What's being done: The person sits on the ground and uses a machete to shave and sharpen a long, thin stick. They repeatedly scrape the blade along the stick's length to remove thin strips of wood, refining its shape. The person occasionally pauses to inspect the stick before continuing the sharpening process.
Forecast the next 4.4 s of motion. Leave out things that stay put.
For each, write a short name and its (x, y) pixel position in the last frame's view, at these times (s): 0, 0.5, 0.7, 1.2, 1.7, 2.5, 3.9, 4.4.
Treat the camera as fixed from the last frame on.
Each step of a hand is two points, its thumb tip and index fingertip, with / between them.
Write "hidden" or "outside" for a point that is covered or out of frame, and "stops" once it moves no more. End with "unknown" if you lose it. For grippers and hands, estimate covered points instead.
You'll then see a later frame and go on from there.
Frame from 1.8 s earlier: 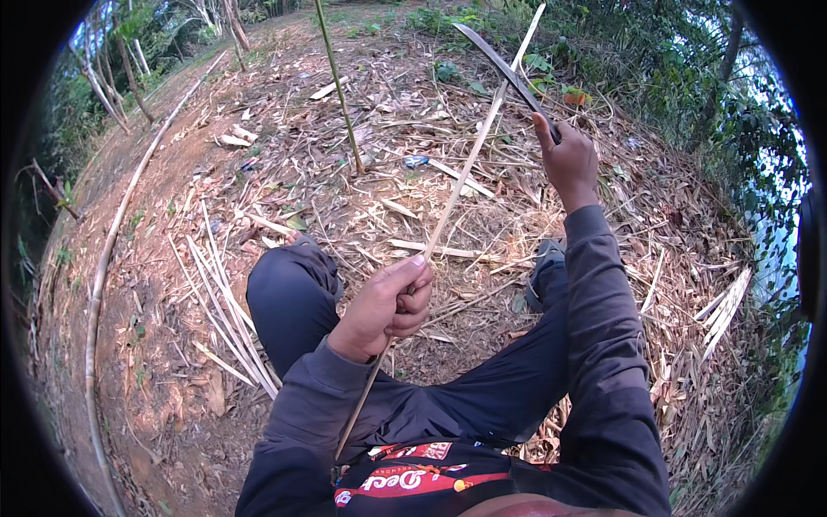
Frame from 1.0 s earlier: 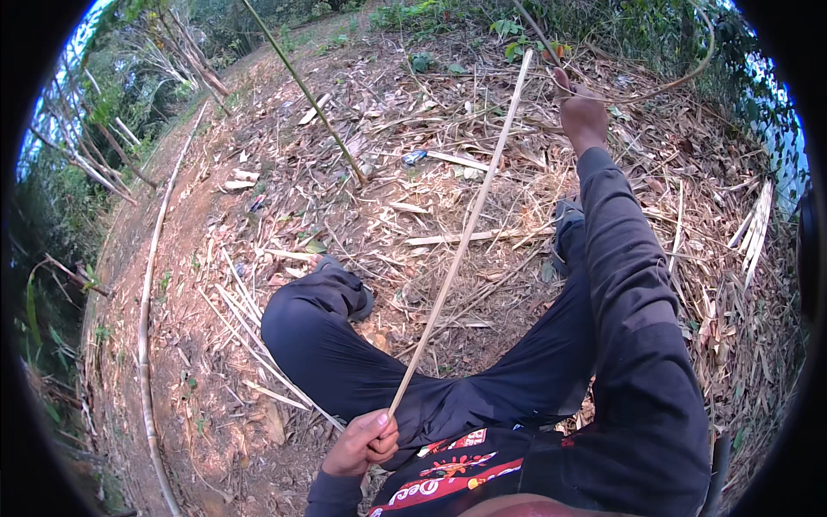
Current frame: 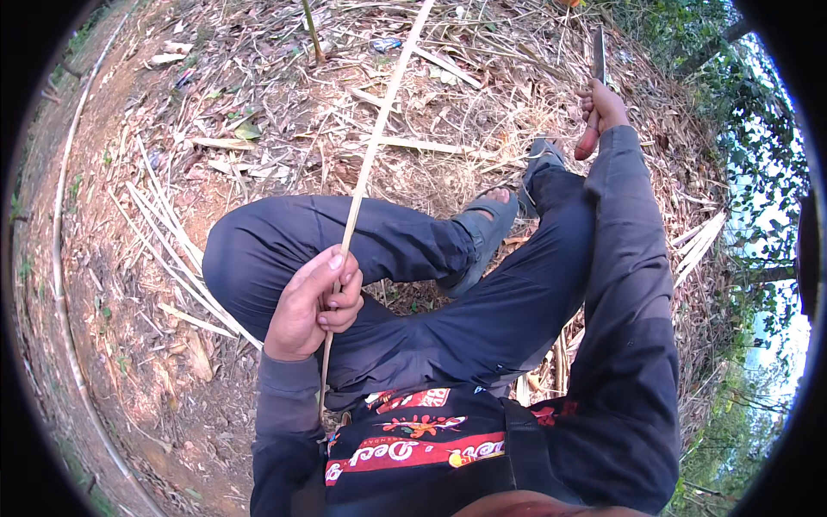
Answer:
machete: (600, 71) (694, 121) (675, 106) (422, 179) (433, 180) (457, 151) (538, 124) (417, 171)
long thin bamboo stick: (362, 184) (418, 162) (437, 163) (443, 166) (467, 174) (457, 182) (445, 187) (426, 147)
left hand: (336, 253)/(342, 280) (396, 202)/(397, 215) (414, 202)/(415, 220) (432, 196)/(436, 209) (460, 187)/(457, 202) (450, 184)/(455, 199) (381, 255)/(380, 282) (403, 179)/(410, 200)
right hand: (590, 79)/(579, 90) (678, 127)/(665, 138) (662, 150)/(655, 157) (444, 194)/(453, 188) (466, 192)/(474, 184) (490, 163)/(491, 159) (530, 153)/(531, 158) (447, 183)/(453, 179)

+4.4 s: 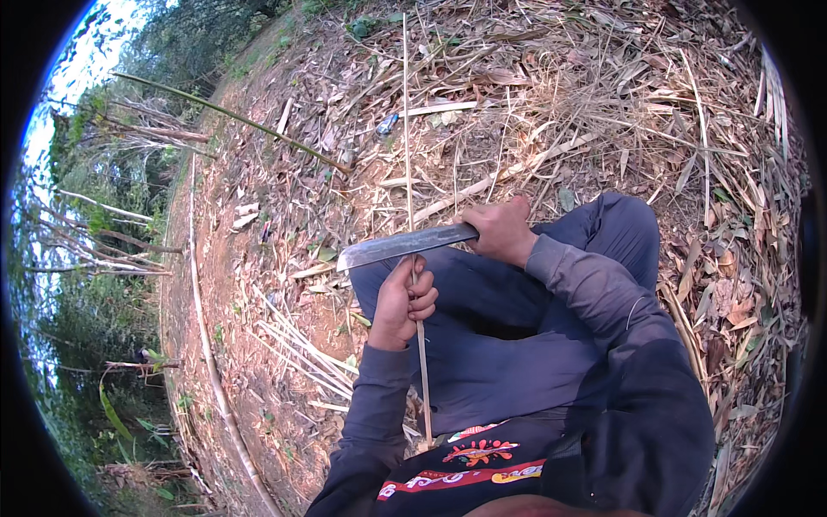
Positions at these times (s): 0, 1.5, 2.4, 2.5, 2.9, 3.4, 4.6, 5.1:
machete: (429, 238) (438, 196) (417, 254) (417, 280) (432, 282) (433, 252) (462, 152) (461, 152)
long thin bamboo stick: (411, 220) (276, 227) (400, 243) (434, 244) (456, 239) (448, 234) (450, 255) (444, 256)
left hand: (409, 256)/(420, 271) (262, 297)/(241, 292) (406, 294)/(424, 303) (429, 290)/(447, 302) (454, 289)/(464, 305) (444, 285)/(452, 304) (440, 327)/(442, 348) (425, 340)/(426, 362)
right hand: (463, 231)/(466, 224) (467, 240)/(474, 236) (457, 251)/(450, 224) (452, 262)/(455, 248) (467, 244)/(475, 241) (472, 218)/(472, 220) (498, 174)/(506, 169) (492, 172)/(504, 171)

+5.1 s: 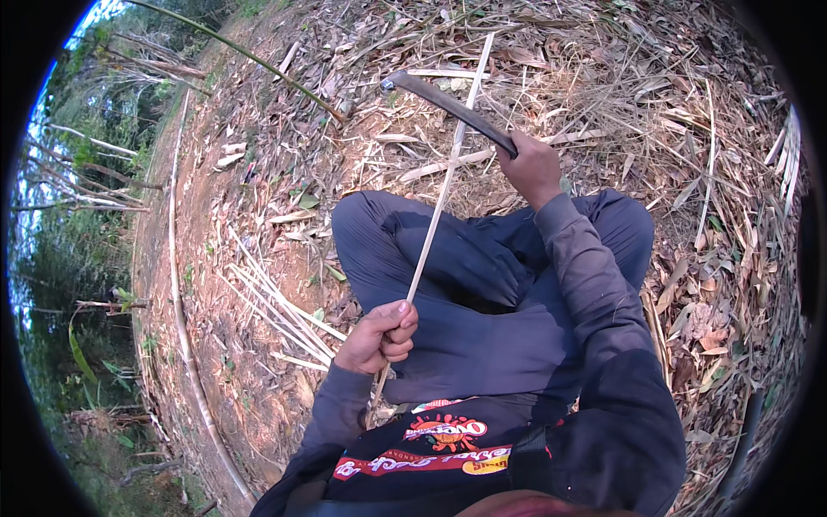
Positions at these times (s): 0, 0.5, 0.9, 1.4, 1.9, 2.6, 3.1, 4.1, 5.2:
machete: (470, 116) (559, 84) (406, 239) (404, 249) (402, 245) (403, 248) (429, 187) (497, 100) (413, 210)
long thin bamboo stick: (437, 217) (405, 223) (425, 207) (426, 210) (417, 214) (425, 215) (424, 222) (430, 212) (419, 228)
left hand: (403, 302)/(401, 326) (385, 314)/(391, 334) (408, 272)/(413, 297) (411, 272)/(413, 299) (405, 274)/(410, 298) (413, 277)/(420, 301) (413, 281)/(419, 305) (409, 291)/(423, 310) (401, 286)/(400, 294)
right hand: (499, 142)/(511, 144) (547, 112)/(549, 128) (442, 203)/(456, 207) (446, 207)/(452, 209) (440, 214)/(452, 217) (442, 216)/(449, 215) (475, 180)/(477, 178) (501, 142)/(506, 154) (455, 194)/(464, 193)

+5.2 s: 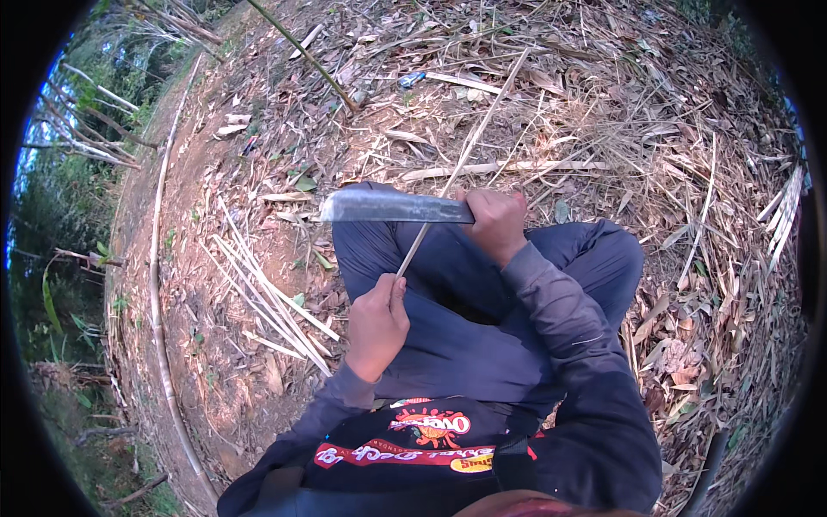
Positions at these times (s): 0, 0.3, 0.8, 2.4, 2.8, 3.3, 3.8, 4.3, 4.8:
machete: (420, 208) (456, 154) (450, 193) (540, 129) (538, 126) (431, 147) (406, 236) (528, 107) (403, 220)
long thin bamboo stick: (426, 226) (423, 216) (437, 224) (446, 224) (448, 226) (432, 212) (435, 207) (429, 219) (440, 197)
left hand: (400, 280)/(397, 288) (401, 283)/(396, 292) (400, 299)/(397, 308) (401, 322)/(403, 335) (407, 269)/(411, 269) (419, 234)/(425, 261) (420, 242)/(422, 267) (411, 250)/(413, 283) (417, 239)/(423, 271)
right hand: (463, 199)/(472, 200) (487, 179)/(497, 185) (497, 171)/(509, 171) (502, 141)/(505, 147) (498, 145)/(502, 150) (442, 189)/(457, 183) (425, 248)/(465, 211) (527, 145)/(531, 170) (426, 238)/(467, 210)

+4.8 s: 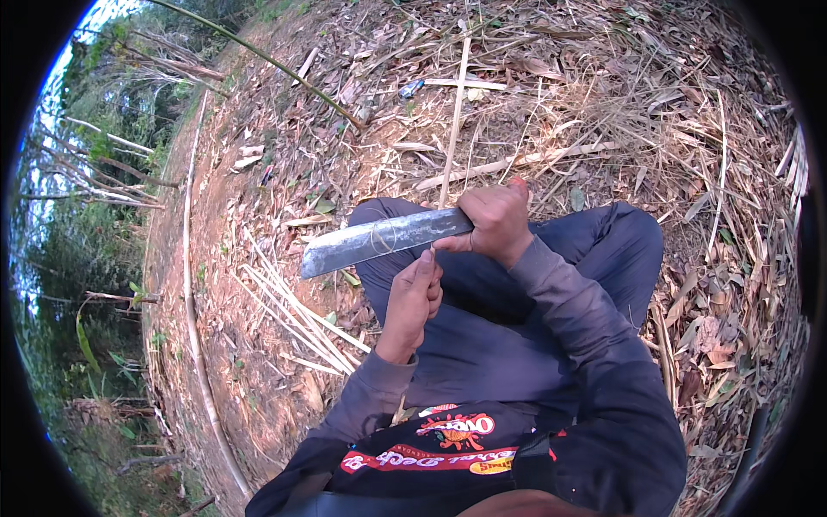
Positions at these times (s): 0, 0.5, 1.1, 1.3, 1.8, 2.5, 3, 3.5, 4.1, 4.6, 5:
machete: (410, 231) (467, 166) (559, 117) (578, 109) (399, 244) (435, 224) (485, 119) (407, 256) (401, 248) (397, 261) (406, 256)
long thin bamboo stick: (442, 204) (439, 232) (399, 241) (386, 238) (433, 216) (449, 210) (413, 230) (438, 222) stops
left hand: (426, 249)/(435, 279) (419, 274)/(423, 307) (376, 297)/(382, 326) (375, 282)/(387, 306) (421, 246)/(429, 269) (440, 241)/(447, 267) (403, 245)/(425, 265) (425, 252)/(441, 268) (428, 254)/(440, 275) (427, 265)/(440, 287) (427, 257)/(441, 278)
right hand: (434, 247)/(473, 213) (489, 178)/(525, 171) (547, 125)/(550, 158) (568, 123)/(545, 152) (425, 253)/(455, 225) (458, 225)/(491, 194) (495, 153)/(499, 166) (432, 268)/(458, 227) (428, 247)/(466, 223) (424, 263)/(464, 229) (430, 260)/(464, 226)

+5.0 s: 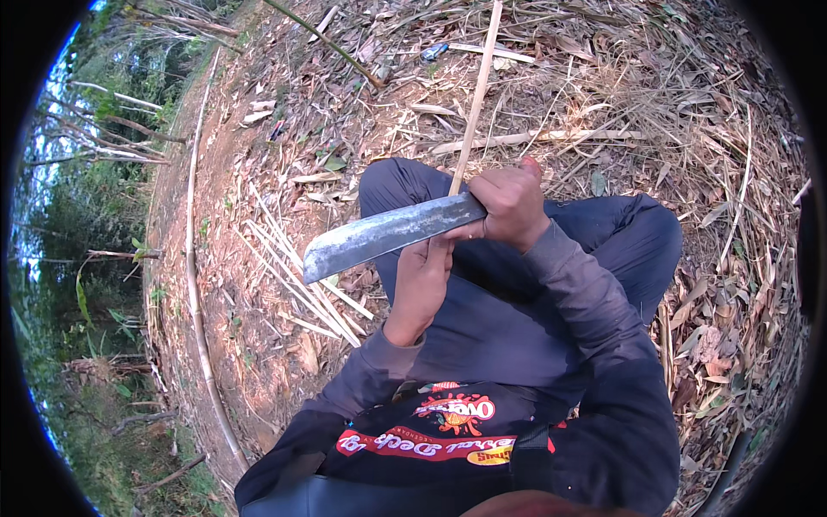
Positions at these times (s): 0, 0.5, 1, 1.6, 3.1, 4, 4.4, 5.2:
machete: (420, 221) (514, 92) (420, 219) (457, 212) (516, 96) (418, 210) (533, 71) (545, 115)
long thin bamboo stick: (455, 189) (426, 215) (455, 188) (470, 190) (434, 232) (459, 187) (451, 234) (227, 190)
left hand: (443, 225)/(455, 249) (419, 238)/(431, 265) (436, 222)/(449, 238) (452, 226)/(459, 251) (414, 259)/(418, 288) (440, 219)/(454, 239) (419, 268)/(432, 291) (246, 226)/(256, 219)
right hand: (445, 228)/(484, 195) (519, 132)/(544, 150) (446, 231)/(485, 198) (474, 221)/(508, 179) (536, 130)/(557, 150) (441, 228)/(479, 195) (550, 119)/(565, 141) (529, 126)/(516, 144)

